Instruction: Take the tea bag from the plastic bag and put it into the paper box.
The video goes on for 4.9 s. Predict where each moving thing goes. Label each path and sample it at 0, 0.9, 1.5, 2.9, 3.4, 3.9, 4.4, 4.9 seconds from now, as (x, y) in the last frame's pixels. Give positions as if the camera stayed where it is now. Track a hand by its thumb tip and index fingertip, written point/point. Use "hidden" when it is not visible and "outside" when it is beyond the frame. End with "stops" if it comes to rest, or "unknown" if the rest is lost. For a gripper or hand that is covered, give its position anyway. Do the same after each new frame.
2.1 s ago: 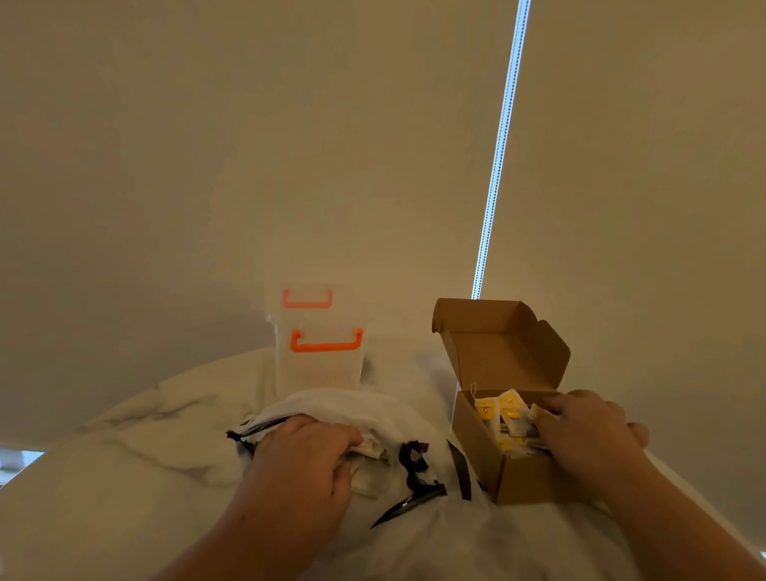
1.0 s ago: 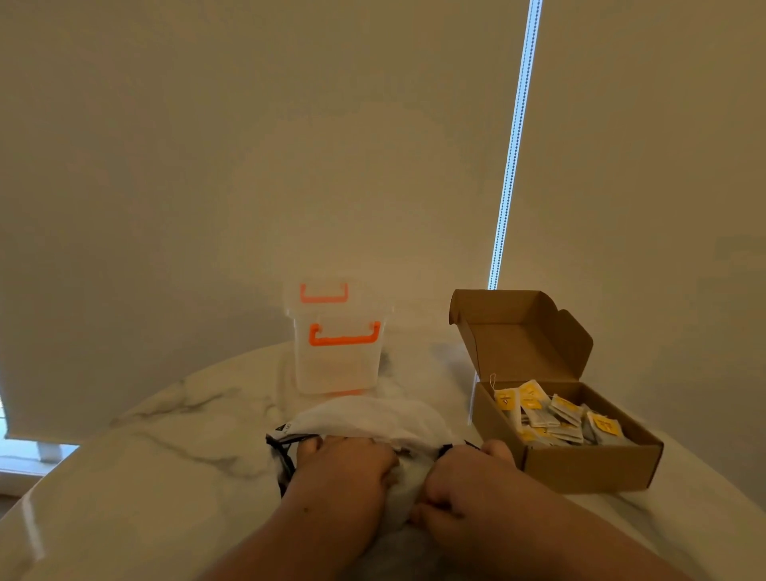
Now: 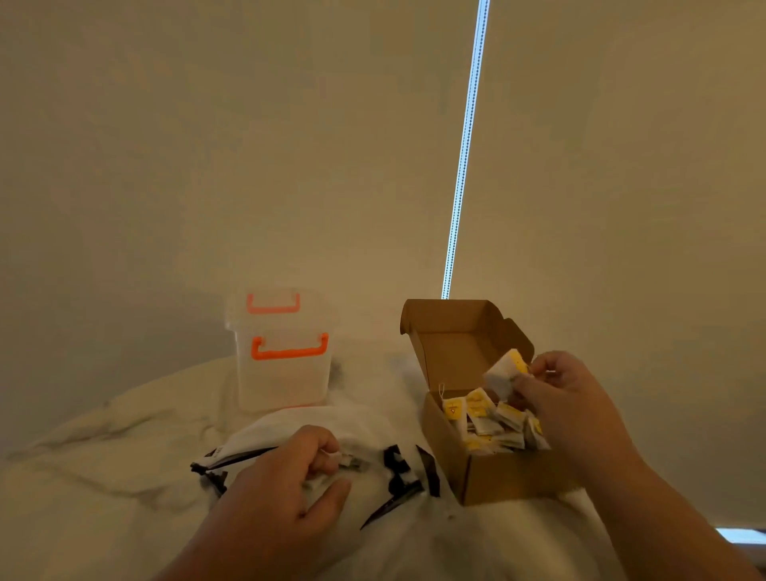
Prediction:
white plastic bag with black print: (353, 485) (314, 472) (309, 483) (305, 496) (315, 491) (309, 488) (293, 488) (301, 488)
tea bag with yellow tag: hidden hidden hidden (302, 469) (398, 408) (485, 422) (478, 437) (478, 437)
left hand: (355, 486)/(342, 455) (302, 457)/(323, 435) (281, 449)/(275, 456) (296, 474)/(309, 470) (289, 462)/(307, 443) (288, 441)/(302, 416) (286, 441)/(302, 407) (283, 464)/(289, 436)
right hand: (518, 371)/(525, 372) (322, 505)/(303, 483) (319, 556)/(336, 534) (325, 485)/(322, 427) (401, 420)/(408, 398) (495, 414)/(486, 417) (298, 506)/(271, 496) (304, 515)/(341, 524)

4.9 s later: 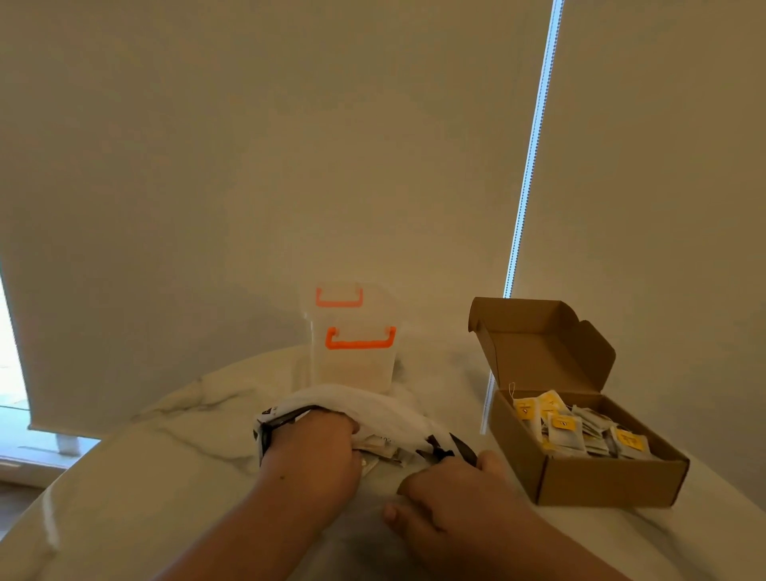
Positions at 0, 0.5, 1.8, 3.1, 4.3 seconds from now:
white plastic bag with black print: (373, 470) (366, 475) (387, 473) (382, 481) (399, 497)
tea bag with yellow tag: hidden hidden (499, 372) (576, 410) (576, 410)
left hand: (355, 446)/(360, 421) (345, 447)/(330, 431) (365, 433)/(387, 411) (381, 433)/(393, 393) (407, 479)/(429, 442)
right hand: (381, 494)/(412, 508) (370, 502)/(408, 512) (512, 380)/(497, 384) (419, 458)/(408, 462) (446, 492)/(420, 466)

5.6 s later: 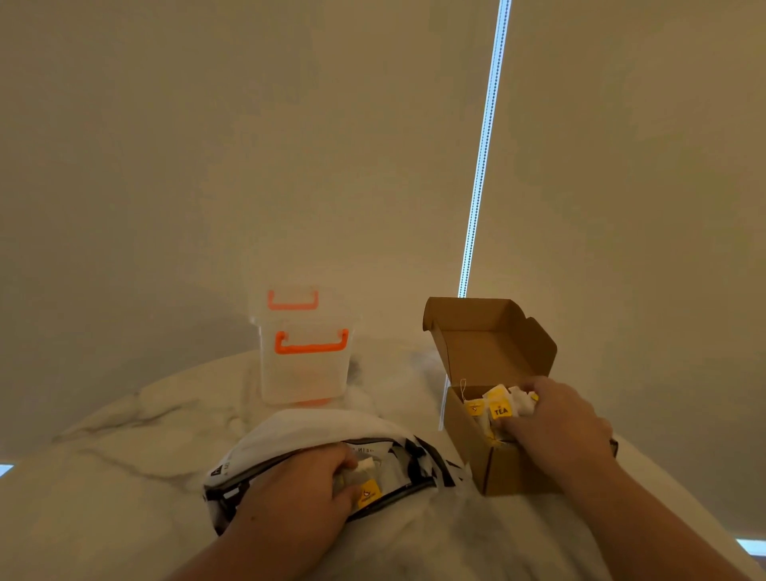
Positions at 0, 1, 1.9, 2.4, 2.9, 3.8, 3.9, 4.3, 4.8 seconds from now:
tea bag with yellow tag: (363, 483) (367, 472) (524, 410) (534, 419) stops
tea bag with yellow tag: hidden hidden hidden hidden hidden (367, 470) (371, 464) (401, 436) (542, 403)
left hand: (370, 479)/(363, 457) (355, 459)/(348, 466) (348, 451)/(358, 460) (329, 440)/(346, 454) (350, 461)/(365, 437) (357, 446)/(356, 434) (357, 444)/(363, 454) (352, 427)/(369, 423) (351, 444)/(370, 420)
right hand: (495, 411)/(518, 385) (363, 483)/(367, 467) (534, 421)/(533, 407) (423, 420)/(405, 409) (388, 473)/(384, 476) (370, 478)/(366, 428) (367, 476)/(366, 428) (406, 441)/(407, 441) (542, 398)/(547, 421)

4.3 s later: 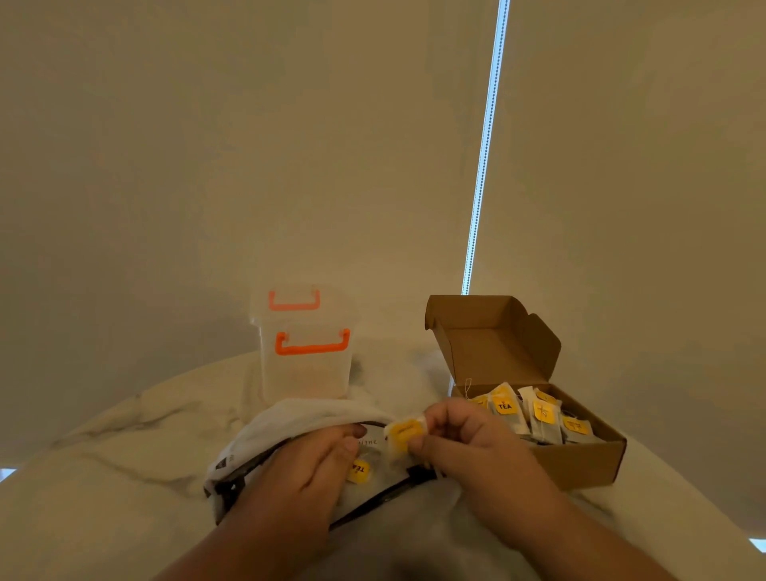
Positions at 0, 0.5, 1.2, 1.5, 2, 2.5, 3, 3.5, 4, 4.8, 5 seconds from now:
white plastic bag with black print: (347, 485) (350, 481) (341, 486) (344, 488) (342, 496) (340, 484) (335, 486) (332, 482) (318, 482) (314, 499) (315, 494)
tea bag with yellow tag: (405, 436) (549, 401) (556, 409) (556, 409) (556, 409) (556, 409) (556, 409) hidden hidden hidden hidden
tea bag with yellow tag: (363, 466) (363, 466) (363, 466) (351, 466) (356, 474) (363, 483) (375, 486) (542, 389) (545, 399) (550, 415) (550, 415)
left hand: (355, 428)/(372, 423) (354, 445)/(372, 421) (325, 442)/(354, 406) (343, 446)/(350, 419) (354, 464)/(357, 446) (362, 458)/(379, 460) (357, 457)/(382, 451) (316, 431)/(346, 416) (290, 428)/(324, 401) (296, 470)/(296, 466) (307, 464)/(299, 475)
right hand: (409, 442)/(410, 441) (548, 396)/(553, 420) (400, 454)/(370, 438) (374, 500)/(354, 490) (376, 509)/(364, 509) (362, 483)/(356, 435) (378, 489)/(378, 461) (557, 392)/(550, 384) (474, 392)/(458, 385) (326, 546)/(358, 531) (334, 538)/(360, 524)

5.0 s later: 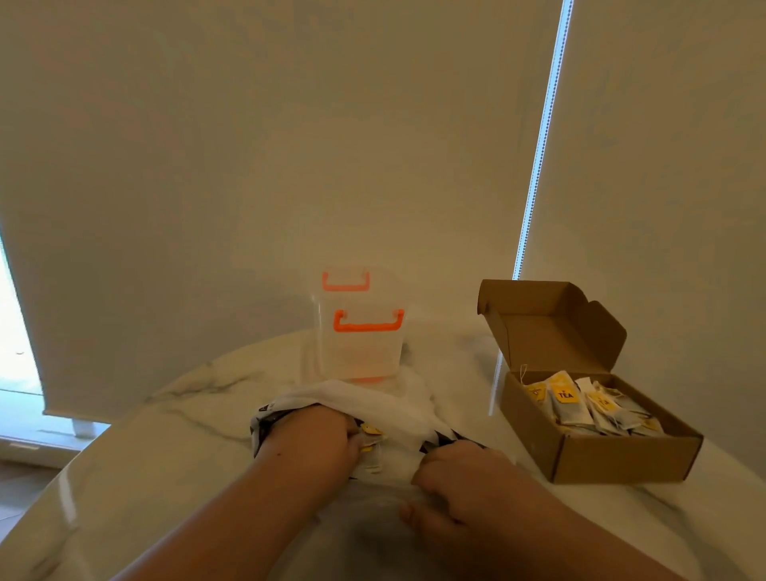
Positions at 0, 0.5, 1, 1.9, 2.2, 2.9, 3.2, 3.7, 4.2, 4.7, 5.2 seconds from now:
white plastic bag with black print: (373, 461) (395, 456) (406, 452) (373, 466) (362, 467) (375, 454) (378, 459) (377, 459) (377, 459) (384, 459) (383, 457)
tea bag with yellow tag: (369, 434) (409, 434) (458, 421) (563, 408) (597, 403) (597, 403) (597, 403) (597, 403) (597, 403) (597, 403) hidden
tea bag with yellow tag: hidden hidden (366, 453) (366, 453) (366, 453) (367, 448) (368, 446) (370, 447) (374, 438) (416, 442) (523, 375)
left hand: (364, 433)/(356, 443) (400, 440)/(396, 442) (436, 445)/(433, 429) (320, 408)/(369, 396) (326, 400)/(368, 396) (369, 431)/(364, 442) (369, 449)/(353, 468) (371, 444)/(360, 450) (377, 432)/(366, 453) (423, 431)/(437, 429) (383, 440)/(393, 396)
right hand: (396, 500)/(417, 492) (421, 442)/(414, 412) (469, 421)/(456, 404) (589, 368)/(571, 359) (399, 468)/(368, 430) (399, 465)/(417, 482) (402, 464)/(415, 478) (404, 464)/(414, 479) (407, 468)/(417, 482) (428, 426)/(417, 408) (541, 362)/(534, 362)

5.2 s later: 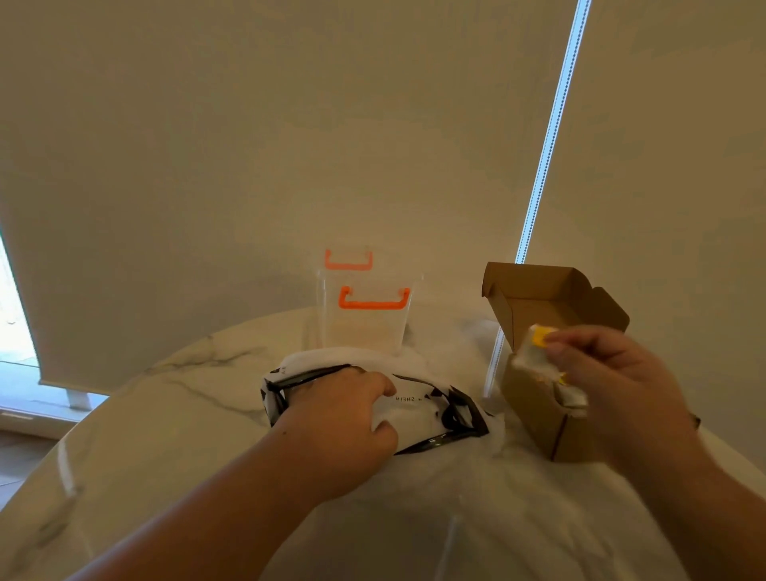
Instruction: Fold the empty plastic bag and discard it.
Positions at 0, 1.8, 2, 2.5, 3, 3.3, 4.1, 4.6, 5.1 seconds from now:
white plastic bag with black print: (389, 431) (445, 401) (452, 408) (448, 425) (414, 430) (439, 439) (422, 489) (414, 485) (408, 504)
left hand: (390, 415)/(399, 373) (446, 406)/(462, 363) (305, 308)/(317, 288) (370, 412)/(368, 403) (272, 383)/(279, 381) (274, 369)/(288, 365) (389, 398)/(370, 352) (417, 455)/(385, 380) (375, 509)/(363, 394)
right hand: (552, 342)/(545, 341) (477, 390)/(470, 362) (472, 417)/(487, 329) (454, 475)/(451, 367) (520, 549)/(489, 476) (633, 368)/(617, 422) (461, 435)/(431, 387) (439, 480)/(447, 411) (446, 513)/(448, 432)

